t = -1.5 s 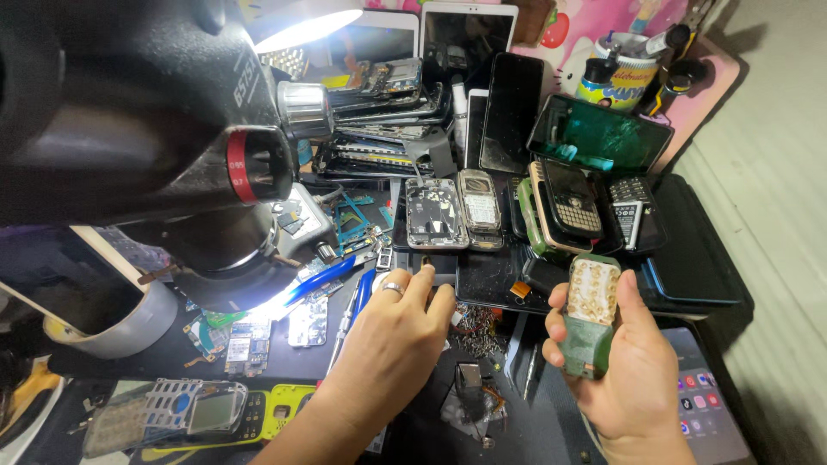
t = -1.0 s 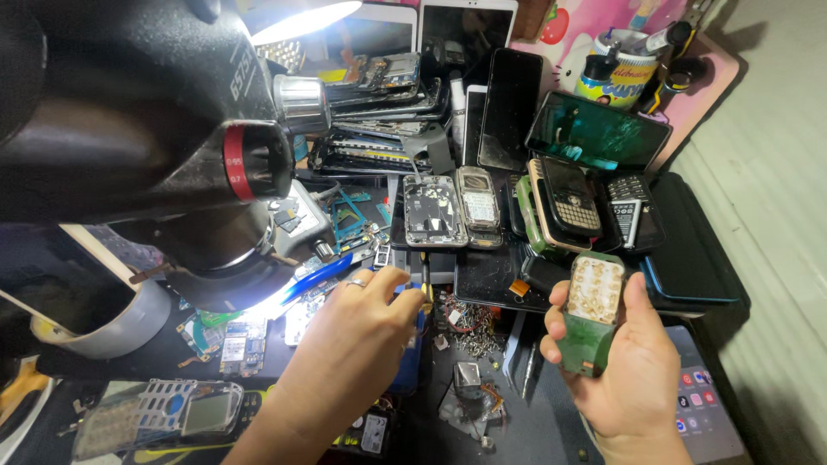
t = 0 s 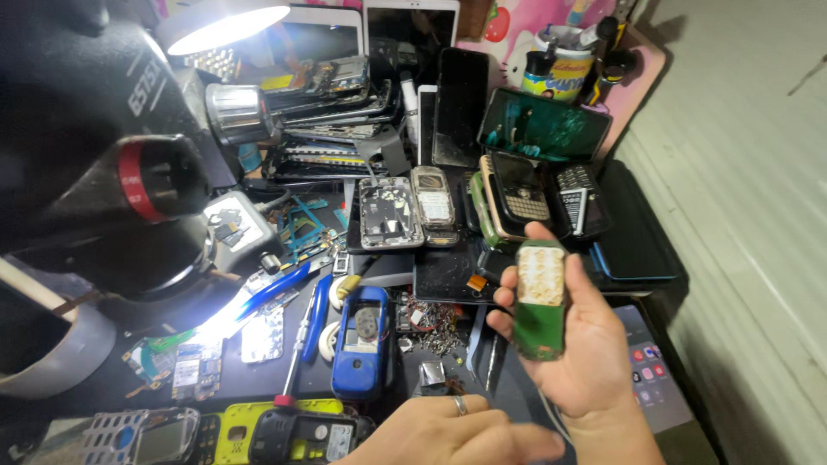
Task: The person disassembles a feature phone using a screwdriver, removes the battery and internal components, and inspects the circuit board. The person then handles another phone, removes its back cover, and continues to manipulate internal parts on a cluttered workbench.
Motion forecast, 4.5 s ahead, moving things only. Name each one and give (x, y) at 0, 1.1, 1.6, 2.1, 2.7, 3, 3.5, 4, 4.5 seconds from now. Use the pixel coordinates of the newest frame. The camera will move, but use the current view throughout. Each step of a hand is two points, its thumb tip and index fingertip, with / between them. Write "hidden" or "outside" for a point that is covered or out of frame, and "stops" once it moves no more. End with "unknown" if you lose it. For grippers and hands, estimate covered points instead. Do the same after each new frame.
green circuit board with white keypad area: (540, 301) (501, 343) (500, 350) (520, 333) (487, 357) (503, 345) (489, 350) (462, 355) (436, 356)
translucent perforated keypad membrane: (540, 275) (503, 315) (503, 319) (479, 278) (403, 347) (238, 398) (125, 430) (146, 425) (146, 425)
metal tweezers: (553, 416) (512, 366) (468, 373) (414, 382) (420, 436) outside outside hidden hidden
left hand: (500, 464)/(525, 447) (487, 418)/(488, 393) (481, 383)/(482, 382) (453, 351)/(438, 347) (418, 376)/(424, 357) (220, 434)/(253, 368) outside/(123, 440) outside/(206, 440) (412, 423)/(419, 409)
right hand: (577, 260)/(531, 233) (561, 292)/(489, 281) (529, 293)/(486, 283) (500, 303)/(511, 264) (459, 353)/(456, 292) (519, 286)/(471, 280) (512, 291)/(456, 288) (494, 298)/(449, 285) (479, 303)/(444, 294)

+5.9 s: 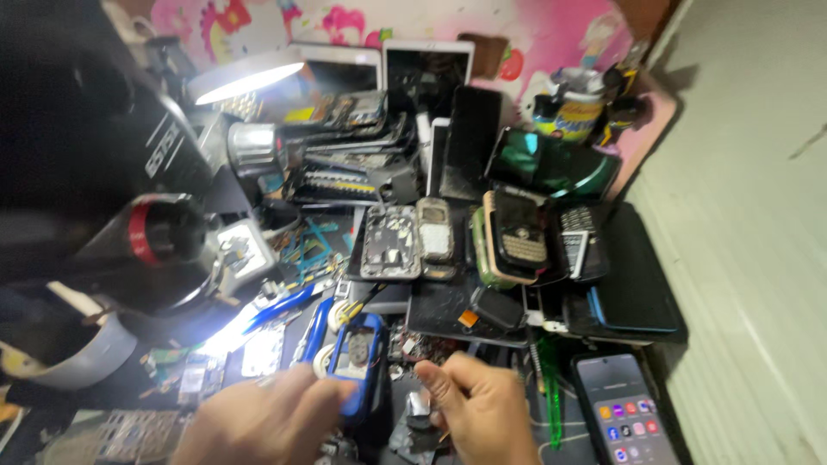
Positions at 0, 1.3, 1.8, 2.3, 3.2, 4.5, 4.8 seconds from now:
black QWERTY phone: (519, 231) (476, 192) (507, 333) (504, 351) (500, 365) (487, 374) (477, 384)
metal tweezers: hidden (444, 143) (479, 340) (430, 349) (324, 368) (352, 359) (352, 359)
left hand: (325, 411)/(329, 387) (473, 191)/(457, 178) (488, 364)/(466, 337) (419, 386)/(428, 374) (377, 343)/(396, 363) (410, 356)/(394, 344) (406, 352)/(393, 344)
right hand: (420, 368)/(426, 385) (414, 373)/(414, 371) (525, 312)/(507, 308) (588, 318)/(471, 288) (554, 317)/(456, 314) (525, 317)/(447, 327) (504, 319)/(434, 334)

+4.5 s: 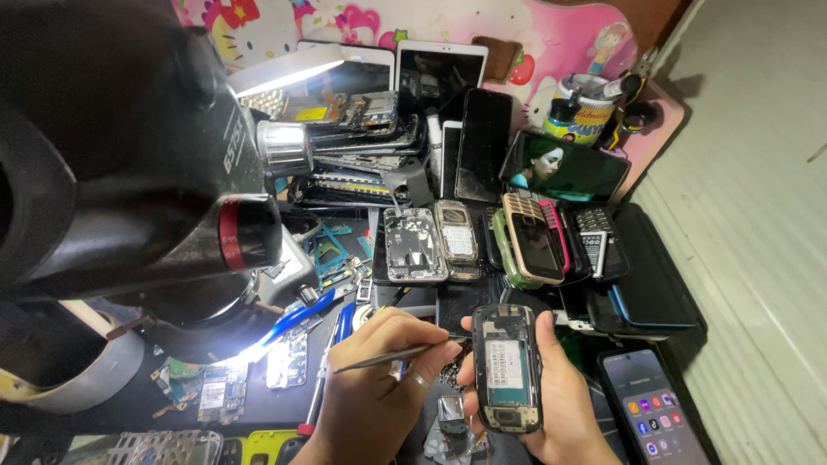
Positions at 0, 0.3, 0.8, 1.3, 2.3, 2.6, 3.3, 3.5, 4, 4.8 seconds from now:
black QWERTY phone: (507, 368) (496, 378) (503, 371) (500, 386) (504, 385) (513, 368) (511, 362) (507, 364) stops
metal tweezers: (394, 355) (394, 355) (370, 422) (403, 399) (452, 364) hidden hidden hidden hidden (417, 317)
left hand: (452, 350)/(438, 339) (449, 347)/(437, 339) (411, 395)/(421, 377) (401, 407)/(410, 379) (427, 404)/(449, 384) outside (432, 347)/(445, 337) (433, 343)/(435, 332) (419, 336)/(424, 303) (357, 345)/(363, 319)
right hand: (553, 310)/(469, 322) (532, 313)/(456, 329) (538, 316)/(464, 322) (530, 320)/(458, 340) (527, 325)/(467, 345) (553, 316)/(479, 326) (552, 308)/(482, 325) (551, 314)/(475, 322) (551, 313)/(475, 320) (542, 312)/(480, 302)

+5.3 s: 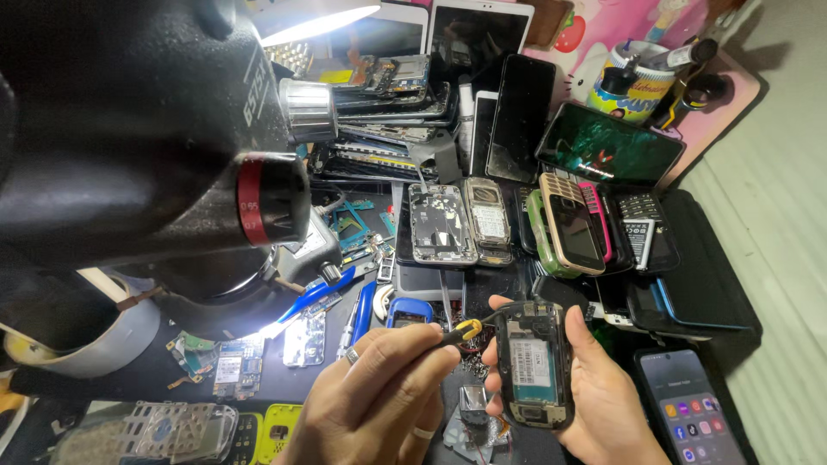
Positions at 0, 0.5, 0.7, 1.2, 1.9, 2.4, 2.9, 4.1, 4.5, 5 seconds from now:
yellow and black screwdriver: (465, 331) (467, 340) (461, 337) (455, 344) (456, 345) (454, 345) (453, 346) (481, 383) stops
left hand: (443, 384)/(446, 355) (446, 398)/(453, 370) (433, 372)/(452, 334) (439, 375)/(444, 359) (438, 381)/(451, 364) (437, 383)/(448, 368) (449, 374)/(446, 370) (466, 429)/(471, 410) stops
right hand: (580, 305)/(495, 300) (577, 311)/(496, 305) (568, 317)/(496, 312) (575, 312)/(492, 309) (566, 319)/(494, 318) (571, 320)/(497, 312) (571, 325)/(495, 311) (595, 307)/(509, 308) (591, 314)/(512, 316) (594, 314)/(515, 326)

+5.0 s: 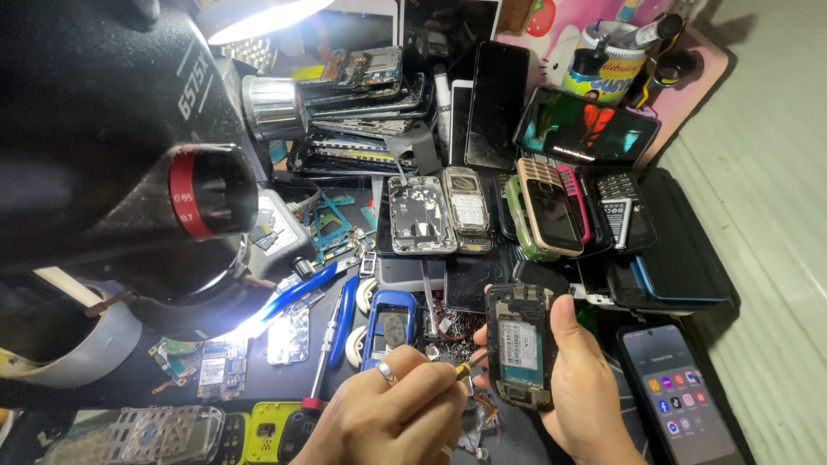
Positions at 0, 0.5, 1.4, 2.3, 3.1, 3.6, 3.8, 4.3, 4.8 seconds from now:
black QWERTY phone: (519, 346) (521, 343) (520, 345) (556, 328) stops
yellow and black screwdriver: (461, 371) (463, 365) (459, 356) (409, 272) (375, 303) (381, 294) stops
silver screwdriver with red cap: (324, 353) (324, 353) (324, 353) hidden hidden hidden hidden hidden (447, 333)
left hand: (447, 412)/(449, 399) (453, 384)/(455, 377) (447, 381)/(451, 370) (406, 318)/(408, 310) (349, 333)/(354, 312) (339, 404)/(309, 393) (313, 391)/(304, 392) (297, 383)/(290, 364) (418, 355)/(422, 334)
right hand: (572, 297)/(498, 314) (573, 301)/(503, 310) (574, 300)/(500, 298) (626, 287)/(531, 291) (623, 282)/(536, 283) (618, 281)/(528, 286) (619, 281)/(530, 286) (614, 281)/(523, 287) (536, 324)/(522, 293)

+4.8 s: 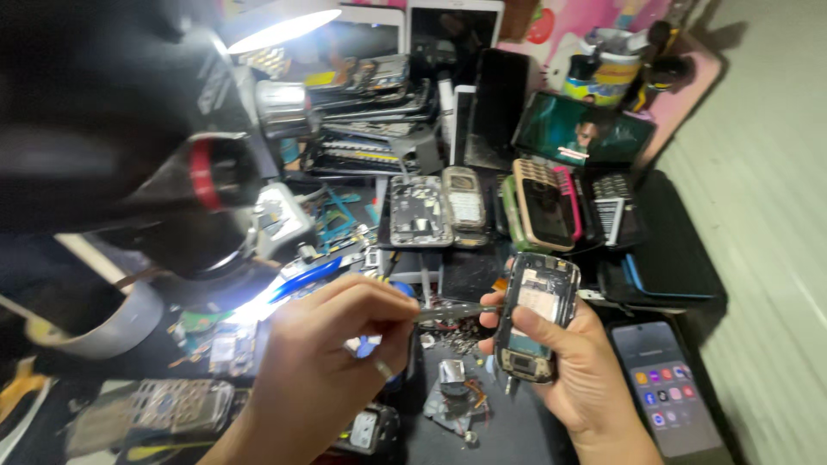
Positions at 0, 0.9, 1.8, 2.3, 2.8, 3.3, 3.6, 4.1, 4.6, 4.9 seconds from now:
black QWERTY phone: (536, 316) (511, 337) (509, 338) stops
left hand: (405, 333)/(407, 312) (415, 327)/(406, 321) (406, 351)/(421, 327) (415, 345)/(430, 318) (421, 337)/(426, 317) (419, 331)/(424, 311) (426, 325)/(424, 305) (417, 337)/(426, 304) (420, 333)/(424, 306) (425, 334)/(424, 304)
right hand: (521, 312)/(511, 285) (495, 325)/(478, 290) (487, 330)/(480, 289) (483, 334)/(480, 287) (480, 339)/(480, 295) (479, 336)/(477, 294) (475, 338)/(473, 296) (477, 337)/(476, 293) stops

